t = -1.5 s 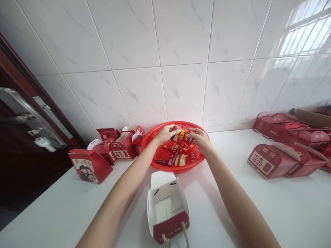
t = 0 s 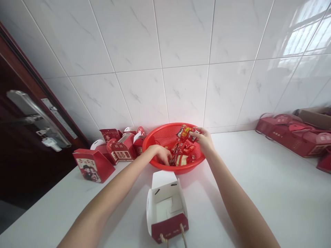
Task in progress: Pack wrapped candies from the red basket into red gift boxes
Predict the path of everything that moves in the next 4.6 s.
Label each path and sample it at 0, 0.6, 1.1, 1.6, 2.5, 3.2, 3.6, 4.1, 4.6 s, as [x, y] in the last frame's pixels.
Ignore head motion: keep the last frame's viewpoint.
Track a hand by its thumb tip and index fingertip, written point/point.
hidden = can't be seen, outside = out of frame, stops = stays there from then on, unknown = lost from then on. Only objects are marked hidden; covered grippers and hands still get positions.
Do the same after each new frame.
left hand: [167, 171]/[168, 167] [176, 172]/[177, 172] [182, 158]/[189, 151] [175, 155]/[173, 154] [175, 154]/[181, 150] unknown

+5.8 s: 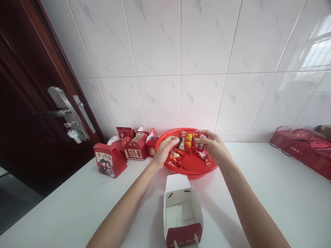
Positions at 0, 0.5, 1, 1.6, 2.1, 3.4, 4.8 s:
bunch of red, gold and white wrapped candies: [188, 141] [182, 139] [184, 142] [186, 143] [189, 147] [193, 147] [184, 151]
red candy packet with a pale label: [200, 143] [197, 140] [197, 145] [201, 150] hidden hidden [213, 148]
left hand: [179, 141]/[178, 143] [181, 140]/[177, 145] [184, 144]/[179, 147] [183, 143]/[179, 150] [185, 145]/[182, 153] [192, 161]/[190, 169] [178, 140]/[176, 145]
right hand: [196, 139]/[196, 134] [198, 136]/[201, 135] [191, 136]/[195, 137] [191, 140]/[192, 140] [190, 141]/[194, 141] [198, 136]/[201, 136] [199, 145]/[201, 149]

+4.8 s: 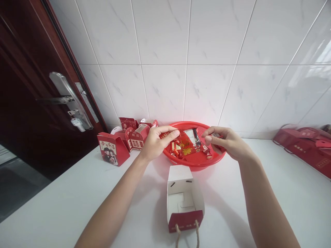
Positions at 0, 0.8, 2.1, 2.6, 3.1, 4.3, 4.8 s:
bunch of red, gold and white wrapped candies: [189, 141] [191, 159] [183, 208] stops
red candy packet with a pale label: [218, 141] [213, 144] [199, 164] [208, 159] [206, 160] [201, 146] [194, 148]
left hand: [182, 131]/[180, 137] [187, 143]/[185, 150] [181, 164]/[181, 167] unknown
right hand: [204, 138]/[205, 141] [195, 147]/[193, 151] [177, 167]/[183, 178] [192, 160]/[193, 170] [190, 161]/[190, 170] [189, 144]/[188, 147] [192, 142]/[182, 136]

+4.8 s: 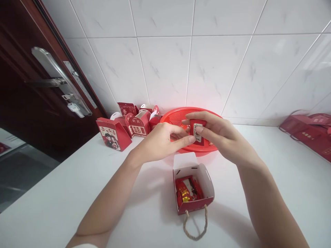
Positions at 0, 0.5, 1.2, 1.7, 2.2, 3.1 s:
red gift box with rope handles: [193, 189] [193, 189] [193, 189] [196, 195] [197, 195] [192, 194]
red candy packet with a pale label: [198, 132] [195, 170] [196, 187] hidden hidden hidden
left hand: [196, 138]/[194, 144] [190, 172]/[172, 175] [181, 166]/[174, 172] [186, 183]/[193, 193] [193, 189]/[196, 194] [182, 188]/[186, 194]
right hand: [196, 126]/[185, 120] [198, 124]/[195, 121] [197, 144]/[191, 141] [210, 179]/[205, 176] [213, 185]/[209, 184] [210, 189]/[210, 193]

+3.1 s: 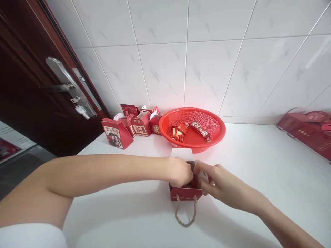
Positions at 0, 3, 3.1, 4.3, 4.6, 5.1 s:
red gift box with rope handles: [186, 184] [176, 190] [175, 189] [170, 207] [171, 207] [167, 212]
right hand: [203, 180]/[203, 183] [196, 202]/[190, 208] [195, 201]/[190, 208] [187, 215]/[184, 229] [189, 216]/[183, 225] [186, 219]/[179, 228]

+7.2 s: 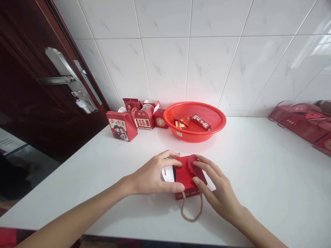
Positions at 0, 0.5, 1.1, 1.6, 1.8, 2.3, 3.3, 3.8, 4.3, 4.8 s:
red gift box with rope handles: [188, 176] [189, 178] [190, 175] [190, 171] [190, 172] [203, 150] [236, 102] outside [256, 58] [249, 92]
left hand: [184, 191]/[183, 170] [206, 185]/[193, 159] [193, 163]/[192, 162] [190, 159]/[188, 146] [189, 153]/[195, 142] [210, 118]/[214, 110] [205, 78]/[209, 74] [210, 109]/[206, 112] [225, 60]/[249, 61] [181, 106]/[184, 105]
right hand: [196, 177]/[194, 164] [201, 177]/[191, 165] [201, 171]/[196, 155] [205, 169]/[207, 158] [208, 167]/[211, 153] [212, 119]/[214, 111] [253, 53]/[253, 39] unknown

